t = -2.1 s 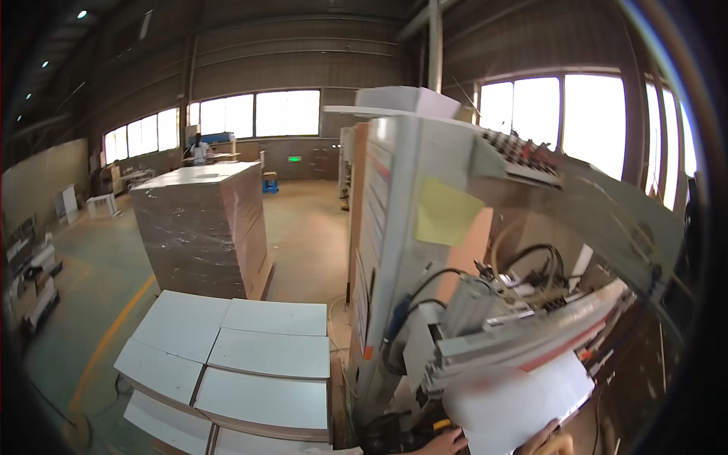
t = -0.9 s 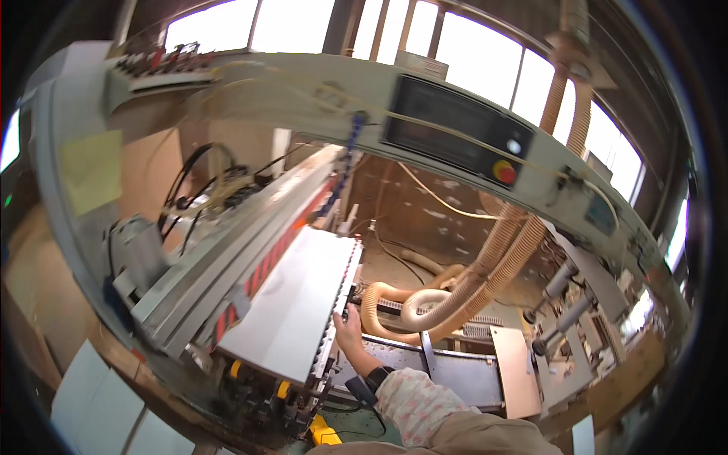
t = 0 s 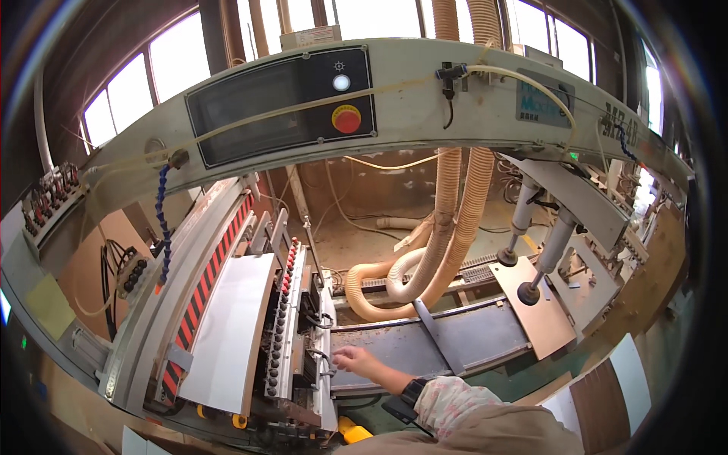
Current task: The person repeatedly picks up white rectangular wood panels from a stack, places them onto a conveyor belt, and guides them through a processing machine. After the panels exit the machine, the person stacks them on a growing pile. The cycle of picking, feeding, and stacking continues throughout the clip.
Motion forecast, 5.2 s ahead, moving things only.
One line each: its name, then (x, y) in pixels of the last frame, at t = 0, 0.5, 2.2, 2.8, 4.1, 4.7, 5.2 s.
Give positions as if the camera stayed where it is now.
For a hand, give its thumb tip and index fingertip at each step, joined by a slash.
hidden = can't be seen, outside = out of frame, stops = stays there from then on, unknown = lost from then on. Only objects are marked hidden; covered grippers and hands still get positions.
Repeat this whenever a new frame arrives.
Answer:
white rectangular wood panel: (227, 332) (227, 332) (230, 306) (223, 299) (226, 298) (229, 307) (256, 297)
white rectangular wood panel: hidden hidden (270, 309) (263, 313) (260, 310) (254, 317) (361, 339)
left hand: (346, 435)/(339, 410) (244, 368)/(228, 357) (233, 346)/(222, 340) (213, 331)/(204, 321) (212, 330)/(203, 321) (235, 346)/(225, 340) (239, 348)/(232, 344)
right hand: (337, 358)/(334, 356) (346, 370)/(342, 369) (244, 332)/(264, 325) (248, 337)/(253, 324) (250, 330)/(269, 313) (243, 324)/(244, 329) (349, 376)/(347, 372)

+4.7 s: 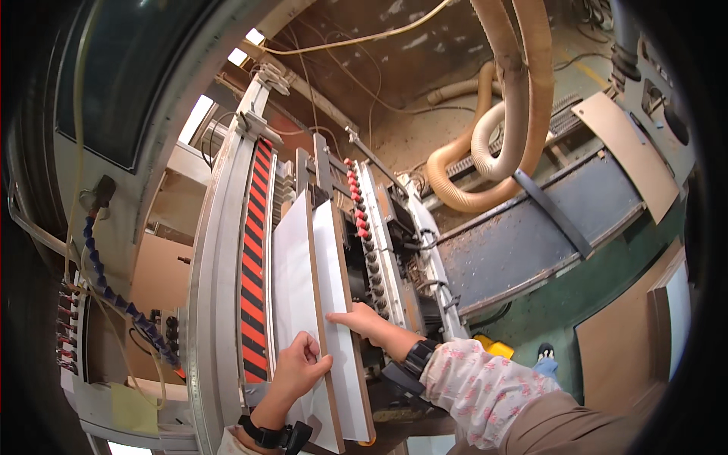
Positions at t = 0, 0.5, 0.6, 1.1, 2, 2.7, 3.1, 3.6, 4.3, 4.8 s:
white rectangular wood panel: (298, 313) (334, 349) stops
white rectangular wood panel: (338, 313) (512, 298) (585, 311) hidden hidden hidden hidden hidden hidden hidden
left hand: (331, 355)/(314, 353) (342, 337)/(331, 334) (352, 329)/(340, 327) (607, 346)/(598, 352) (661, 290)/(661, 287) (579, 367)/(566, 366) (536, 392)/(531, 392) outside outside outside
right hand: (332, 314)/(337, 312) (495, 339)/(488, 324) (552, 348)/(545, 331) (660, 338)/(661, 330) (670, 340)/(664, 338) (628, 368)/(620, 368) (592, 344)/(584, 346) (467, 440)/(467, 436) outside/(383, 447) outside/(389, 449)

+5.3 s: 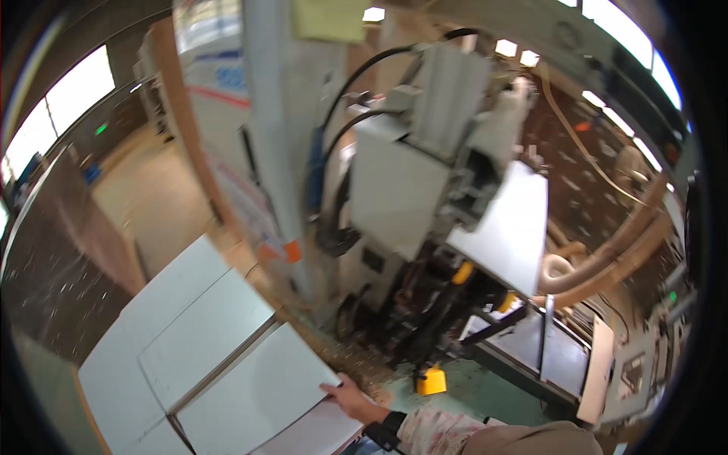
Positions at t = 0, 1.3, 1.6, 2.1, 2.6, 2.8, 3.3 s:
white rectangular wood panel: (259, 398) (509, 226) (496, 213) (506, 209) (499, 213) (502, 212) (516, 215)
left hand: outside (471, 316)/(450, 316) (448, 295)/(445, 298) (473, 277)/(469, 280) (472, 285)/(467, 282) (475, 278)/(467, 274) (506, 277)/(481, 270)
right hand: (323, 384)/(325, 380) (519, 245)/(530, 244) (511, 217)/(523, 223) (529, 206)/(524, 214) (534, 208)/(521, 210) (530, 217)/(514, 212) (533, 224)/(530, 224)

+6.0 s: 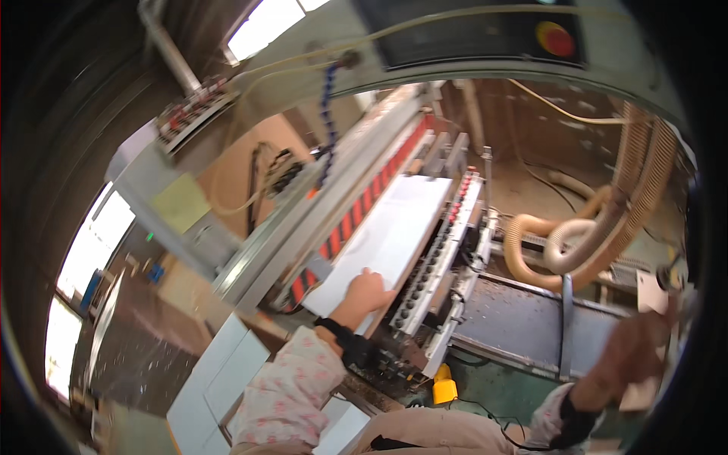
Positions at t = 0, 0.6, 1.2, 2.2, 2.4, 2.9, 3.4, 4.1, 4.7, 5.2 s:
white rectangular wood panel: hidden hidden (408, 243) (570, 453) outside hidden hidden hidden hidden hidden
white rectangular wood panel: (381, 245) (405, 233) (392, 222) hidden hidden hidden hidden (394, 262) stops
left hand: (394, 294)/(376, 284) (397, 275)/(388, 263) (371, 249)/(367, 237) (481, 369)/(475, 358) (546, 443)/(534, 447) (579, 451)/(575, 452) outside (448, 444)/(444, 446) (312, 441)/(318, 442) (286, 429)/(283, 428)

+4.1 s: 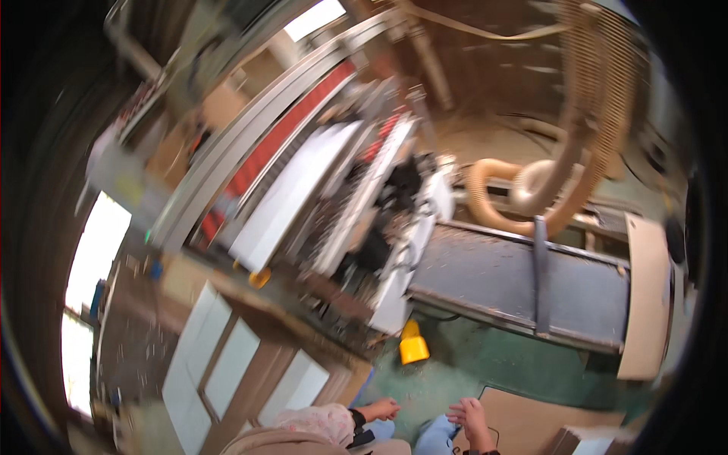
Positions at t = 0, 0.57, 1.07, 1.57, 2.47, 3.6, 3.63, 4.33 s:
white rectangular wood panel: (231, 366) (231, 366) (227, 365) (225, 365) (225, 361) (276, 200) (274, 197) (249, 203)
left hand: (403, 407)/(400, 410) (274, 406)/(279, 407) (252, 396)/(250, 396) (248, 396)/(245, 394) (254, 421)/(247, 419) (254, 301)/(246, 284) (254, 300)/(245, 283) (255, 263)/(264, 261)
right hand: (469, 400)/(465, 403) (312, 382)/(320, 379) (270, 352)/(279, 345) (277, 355)/(283, 349) (247, 361)/(252, 355) (322, 206)/(353, 194) (320, 206)/(351, 194) (337, 179)/(342, 178)

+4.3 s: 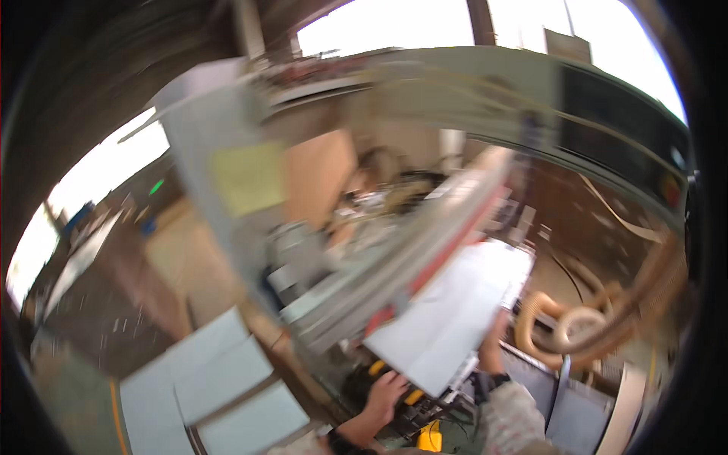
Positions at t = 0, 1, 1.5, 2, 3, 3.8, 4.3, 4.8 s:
white rectangular wood panel: hidden hidden hidden hidden hidden (480, 305) (543, 377) outside
white rectangular wood panel: (453, 315) (472, 314) (480, 307) (473, 303) (470, 294) (471, 273) (484, 280) hidden
left hand: (414, 373)/(419, 372) (433, 380)/(421, 365) (456, 377)/(453, 361) (448, 375)/(446, 361) (489, 325)/(479, 311) (486, 290)/(481, 282) (484, 315)/(474, 307) (517, 421)/(509, 414)
right hand: (515, 313)/(507, 306) (501, 309)/(509, 306) (557, 411)/(551, 413) (561, 427)/(554, 428) (503, 412)/(494, 412) (492, 302)/(482, 305) (535, 403)/(529, 397) outside

